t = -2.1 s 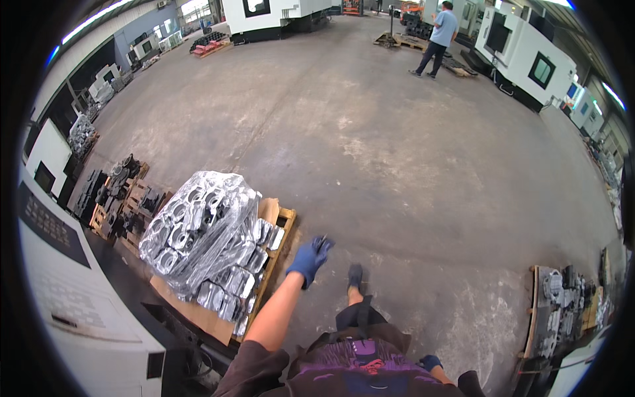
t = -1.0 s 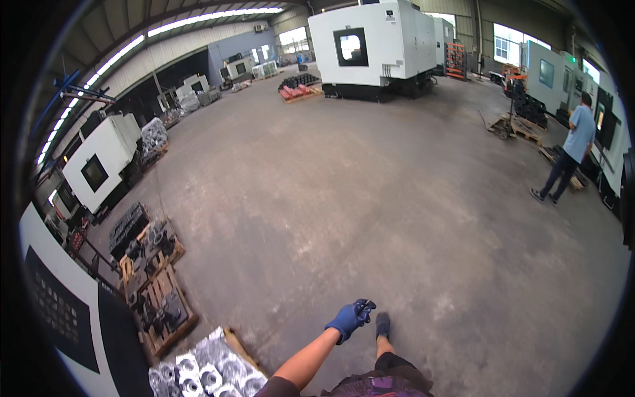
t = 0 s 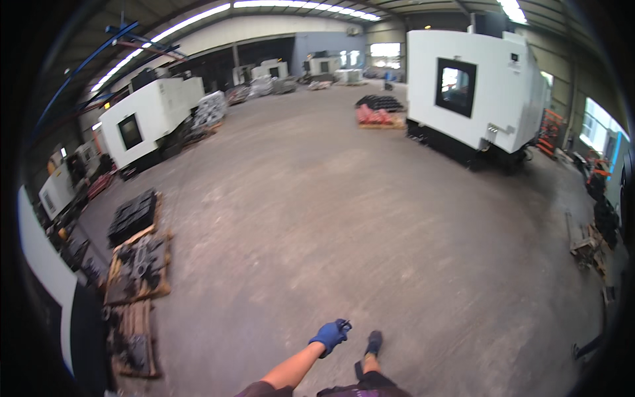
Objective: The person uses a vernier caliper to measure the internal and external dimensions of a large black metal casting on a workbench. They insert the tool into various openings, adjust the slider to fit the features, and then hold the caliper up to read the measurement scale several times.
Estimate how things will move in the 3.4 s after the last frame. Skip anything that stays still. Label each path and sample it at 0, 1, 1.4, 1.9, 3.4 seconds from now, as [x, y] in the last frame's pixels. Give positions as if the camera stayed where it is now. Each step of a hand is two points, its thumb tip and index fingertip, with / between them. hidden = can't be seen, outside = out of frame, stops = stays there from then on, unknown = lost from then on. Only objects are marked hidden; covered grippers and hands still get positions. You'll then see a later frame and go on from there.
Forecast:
small T-handle metal tap wrench: [344, 326] [360, 167] [349, 155] [340, 144] hidden
left hand: [347, 334]/[346, 330] [359, 170]/[360, 170] [335, 187]/[332, 190] [342, 144]/[342, 146] [325, 119]/[324, 121]
right hand: outside [418, 249]/[420, 254] [394, 183]/[393, 186] [382, 161]/[380, 161] [354, 124]/[354, 126]

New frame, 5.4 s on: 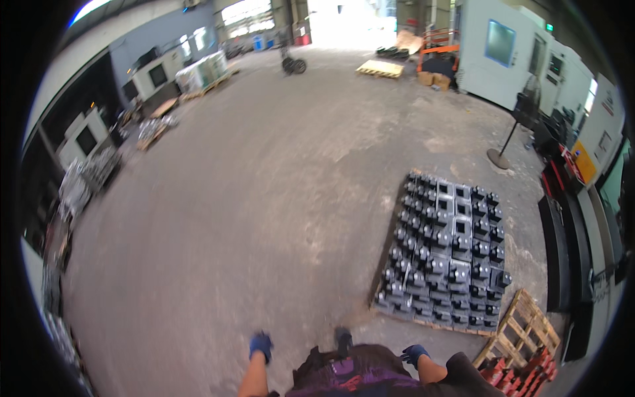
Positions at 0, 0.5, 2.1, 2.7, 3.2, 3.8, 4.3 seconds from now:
small T-handle metal tap wrench: hidden hidden [315, 57] [332, 47] [336, 44] [352, 38] [365, 42]
left hand: [274, 339]/[273, 336] [258, 251]/[257, 254] [318, 54]/[321, 55] [331, 45]/[334, 46] [336, 41]/[337, 42] [346, 39]/[347, 39] [340, 54]/[339, 56]
right hand: [409, 351]/[406, 355] [352, 233]/[351, 236] [349, 104]/[349, 106] [330, 48]/[332, 49] [336, 44]/[335, 46] [352, 38]/[352, 39] [363, 42]/[364, 43]

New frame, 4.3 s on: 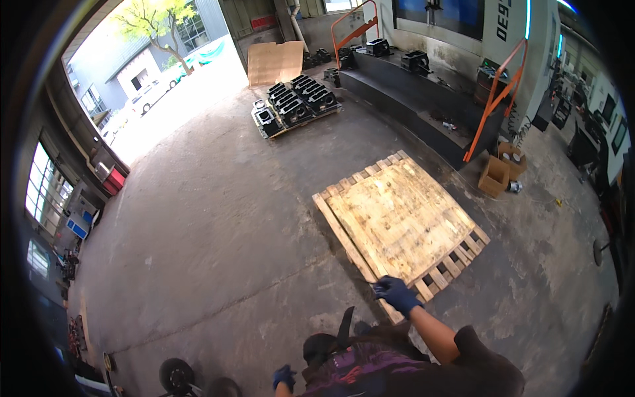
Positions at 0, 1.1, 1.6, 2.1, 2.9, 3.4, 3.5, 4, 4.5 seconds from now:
small T-handle metal tap wrench: [377, 285] [310, 148] [344, 157] [376, 122] [433, 62] [422, 64] stops
left hand: [288, 366]/[291, 368] [249, 172]/[251, 174] [294, 111]/[294, 114] [337, 94]/[337, 97] [406, 55]/[407, 55] [413, 59]/[414, 59] [413, 59]/[414, 58] [417, 58]/[416, 58] [418, 59]/[418, 60]
right hand: [373, 293]/[374, 288] [310, 151]/[312, 153] [340, 157]/[342, 161] [375, 122]/[377, 126] [434, 62]/[435, 63] [423, 65]/[424, 65] stops

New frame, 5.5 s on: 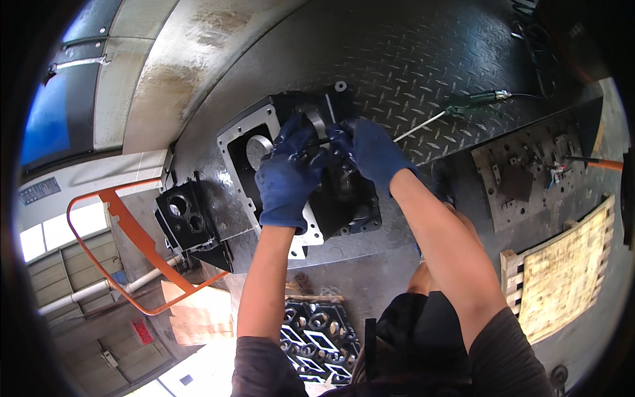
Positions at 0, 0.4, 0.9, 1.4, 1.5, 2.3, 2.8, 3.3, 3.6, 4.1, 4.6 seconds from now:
small T-handle metal tap wrench: [326, 142] [331, 133] [332, 127] [332, 127] [332, 129] [335, 137] [347, 136] [338, 139] [334, 135] [341, 132] [340, 127]
left hand: [321, 154]/[313, 132] [313, 150]/[310, 138] [312, 148]/[306, 139] [308, 145]/[309, 130] [295, 157]/[292, 140] [290, 205]/[289, 193] [300, 207]/[295, 192] [299, 207]/[296, 191] [303, 208]/[298, 194] stops
right hand: [334, 134]/[343, 134] [332, 130]/[335, 131] [331, 136]/[340, 133] [334, 135]/[336, 128] [332, 138]/[340, 132] [343, 141]/[344, 132] [358, 137]/[353, 129] [346, 138]/[344, 137] [346, 143]/[340, 133] [348, 142]/[349, 135] [335, 135]/[340, 137]

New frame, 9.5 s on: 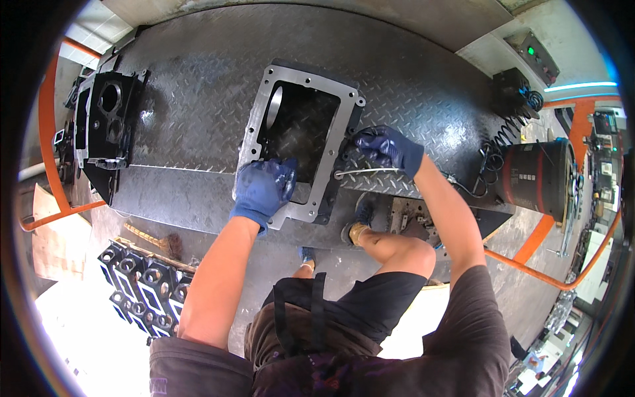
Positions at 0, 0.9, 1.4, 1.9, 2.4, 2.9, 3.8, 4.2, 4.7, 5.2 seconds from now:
small T-handle metal tap wrench: [357, 141] [352, 144] [352, 141] [346, 140] [350, 142] [349, 144] [347, 148] [350, 146] [348, 145] [356, 150]
right hand: [359, 139]/[353, 146] [362, 136]/[354, 155] [360, 144]/[360, 139] [351, 147]/[353, 139] [353, 143]/[351, 150] [351, 138]/[346, 146] [350, 149]/[355, 146] [353, 152]/[353, 146] [350, 152]/[343, 151] [357, 149]/[356, 146]

